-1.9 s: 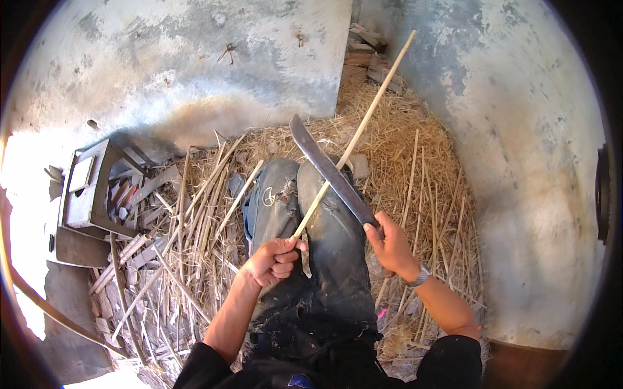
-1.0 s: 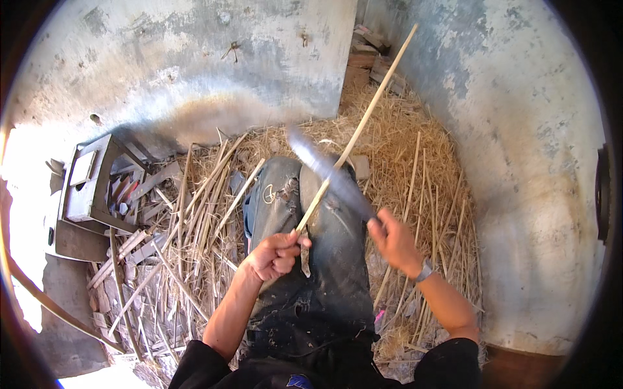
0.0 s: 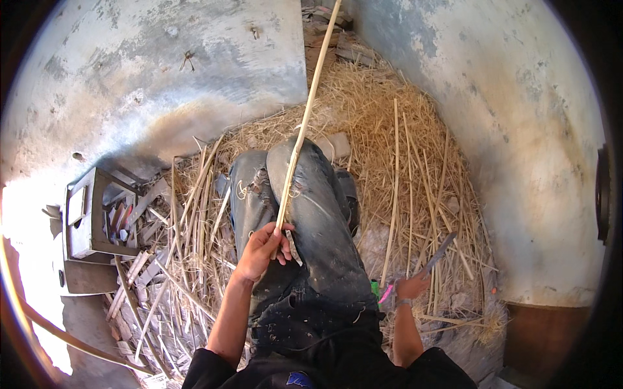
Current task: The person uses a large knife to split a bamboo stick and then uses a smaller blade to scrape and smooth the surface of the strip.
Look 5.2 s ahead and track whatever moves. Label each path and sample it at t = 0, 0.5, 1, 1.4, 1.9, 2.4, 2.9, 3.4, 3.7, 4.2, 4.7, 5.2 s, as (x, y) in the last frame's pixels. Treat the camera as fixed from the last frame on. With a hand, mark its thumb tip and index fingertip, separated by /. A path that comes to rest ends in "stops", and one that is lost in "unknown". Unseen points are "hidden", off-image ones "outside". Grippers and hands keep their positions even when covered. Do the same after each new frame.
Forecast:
long bamboo strip: (308, 112) (306, 111) (303, 110) (305, 107) (208, 121) (254, 202) (221, 224) (262, 182) (286, 212) (297, 229) (287, 213) (289, 216)
large machete knife: (431, 263) (404, 287) stops
small pink-handled knife: (387, 293) hidden hidden hidden (440, 211) (361, 209) (371, 205) (357, 210) (327, 193) (373, 119) (314, 207) (333, 158)
left hand: (279, 228)/(292, 229) (278, 229)/(290, 230) (298, 235)/(302, 229) (312, 241)/(315, 234) (331, 248)/(332, 239) (327, 223)/(333, 231) (207, 217)/(203, 209) (248, 212)/(251, 220) (283, 221)/(288, 231) (292, 247)/(290, 249) (286, 223)/(289, 230) (287, 229)/(282, 233)
right hand: (413, 274)/(430, 269) (370, 276)/(385, 270) (392, 284)/(401, 279) (399, 264)/(405, 268) (412, 218)/(432, 221) (335, 226)/(351, 232) (346, 220)/(349, 224) (356, 211)/(356, 230) (318, 197)/(333, 203) (373, 126)/(387, 146) (309, 209)/(334, 211) (323, 170)/(348, 179)

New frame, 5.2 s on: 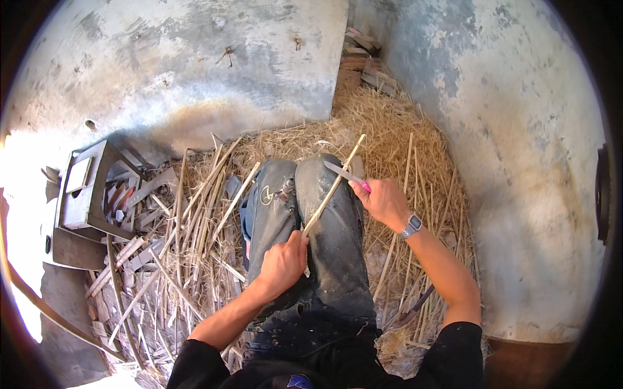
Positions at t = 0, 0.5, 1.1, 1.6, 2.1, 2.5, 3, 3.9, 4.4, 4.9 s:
long bamboo strip: (308, 229) (307, 224) (302, 226) (303, 225) (298, 230) (299, 229) (298, 234) (308, 220) stops
small pink-handled knife: (358, 181) (374, 153) (361, 180) (371, 158) (383, 134) (366, 145) (363, 160) (361, 146) (341, 192) (332, 169)
left hand: (304, 241)/(298, 244) (304, 236)/(298, 238) (297, 241)/(290, 242) (298, 240)/(291, 241) (293, 245)/(286, 246) (293, 245)/(290, 231) (294, 247)/(291, 233) (303, 238)/(299, 220) (307, 226)/(305, 214) (302, 227)/(301, 213)
right hand: (346, 190)/(366, 202) (367, 154)/(382, 174) (357, 177)/(374, 200) (361, 162)/(379, 181) (386, 139)/(391, 162) (368, 153)/(368, 137) (368, 168)/(366, 153) (364, 151)/(371, 163) (344, 193)/(355, 202) (341, 176)/(333, 162)

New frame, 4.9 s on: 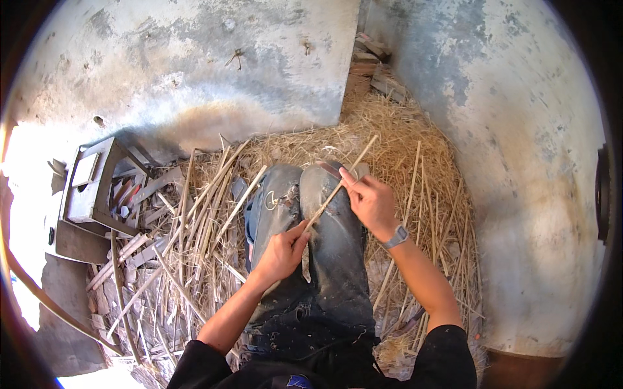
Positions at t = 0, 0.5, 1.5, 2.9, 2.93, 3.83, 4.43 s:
small pink-handled knife: (340, 176) (374, 142) (358, 158) (333, 195) (347, 181) (332, 187) (368, 145)
left hand: (307, 232)/(307, 219) (312, 235)/(310, 221) (312, 231)/(314, 220) (304, 228)/(309, 244) stops
right hand: (348, 183)/(341, 169) (373, 160)/(369, 142) (365, 170)/(358, 156) (346, 202)/(337, 192) (352, 192)/(344, 181) (351, 182)/(341, 169) (372, 151)/(372, 140)

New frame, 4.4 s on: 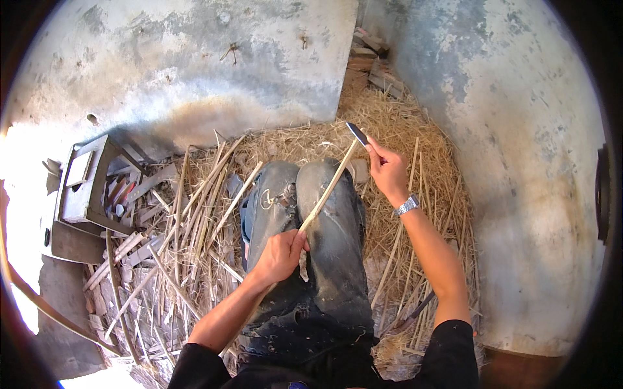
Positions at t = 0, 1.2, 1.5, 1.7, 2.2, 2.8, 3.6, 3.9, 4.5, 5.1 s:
long bamboo strip: (305, 226) (310, 216) (312, 216) (310, 215) (312, 211) (312, 210) (308, 217) (306, 220) (307, 220) (315, 217)
small pink-handled knife: (365, 142) (330, 183) (363, 130) (328, 179) (361, 166) (325, 194) (360, 141) (377, 149) (417, 144) (330, 210)
left hand: (303, 232)/(304, 246) (306, 227)/(303, 240) (308, 227)/(304, 238) (306, 226)/(303, 239) (309, 221)/(307, 237) (309, 219)/(307, 235) (304, 233)/(300, 233) (302, 235)/(299, 222) (303, 237)/(299, 223) (312, 235)/(307, 220)
right hand: (369, 148)/(369, 136) (339, 186)/(335, 173) (367, 142)/(365, 129) (339, 185)/(334, 171) (361, 174)/(359, 161) (333, 203)/(327, 189) (365, 150)/(365, 132) (365, 152)/(369, 149) (402, 138)/(397, 142) (330, 215)/(348, 218)

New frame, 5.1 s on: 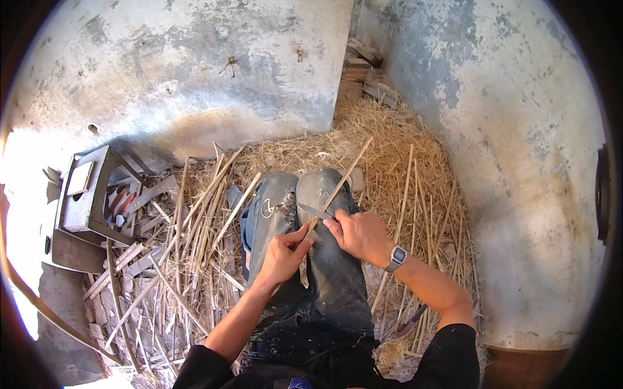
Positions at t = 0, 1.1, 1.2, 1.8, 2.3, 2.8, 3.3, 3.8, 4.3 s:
long bamboo strip: (312, 225) (297, 226) (306, 226) (296, 239) (292, 245) (300, 245) stops
small pink-handled knife: (327, 217) (338, 182) (369, 153) (376, 137) (349, 167) (371, 153) (356, 183) (361, 156) (360, 159)
left hand: (310, 242)/(306, 228) (295, 244)/(291, 234) (300, 242)/(295, 232) (287, 261)/(283, 250) (292, 261)/(286, 247) (293, 267)/(289, 255) (292, 264)/(293, 255) (289, 265)/(285, 254) (290, 264)/(286, 252)
right hand: (327, 222)/(344, 225) (342, 176)/(362, 180) (357, 157)/(375, 162) (377, 143)/(388, 165) (352, 170)/(369, 182) (362, 171)/(376, 185) (353, 187)/(370, 195) (370, 162)/(369, 163) (358, 175)/(355, 159)

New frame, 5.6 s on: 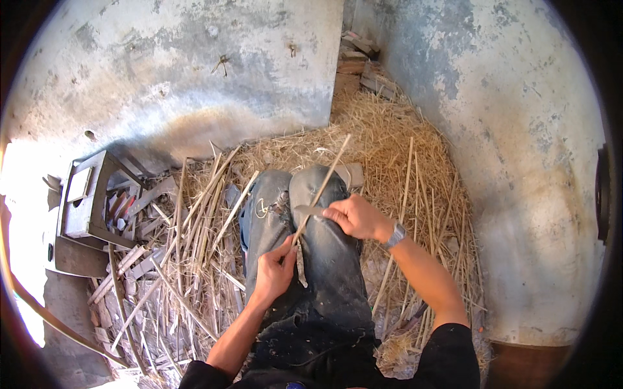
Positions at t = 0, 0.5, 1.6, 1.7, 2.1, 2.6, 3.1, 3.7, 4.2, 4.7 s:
small pink-handled knife: (321, 212) (359, 148) (357, 150) (358, 137) (348, 149) (354, 131) (338, 180) (342, 147) (352, 127) (322, 190)
left hand: (298, 251)/(293, 240) (298, 247)/(293, 236) (297, 241)/(292, 231) (298, 242)/(292, 231) (297, 241)/(291, 229) (299, 241)/(294, 227) (300, 234)/(294, 222) (302, 237)/(298, 227) (301, 233)/(303, 223) (299, 233)/(303, 224)
right hand: (346, 188)/(351, 199) (362, 150)/(367, 163) (360, 155)/(363, 169) (359, 142)/(364, 155) (338, 173)/(345, 181) (356, 135)/(363, 150) (339, 188)/(344, 202) (341, 155)/(351, 166) (352, 137)/(360, 151) (330, 183)/(341, 192)

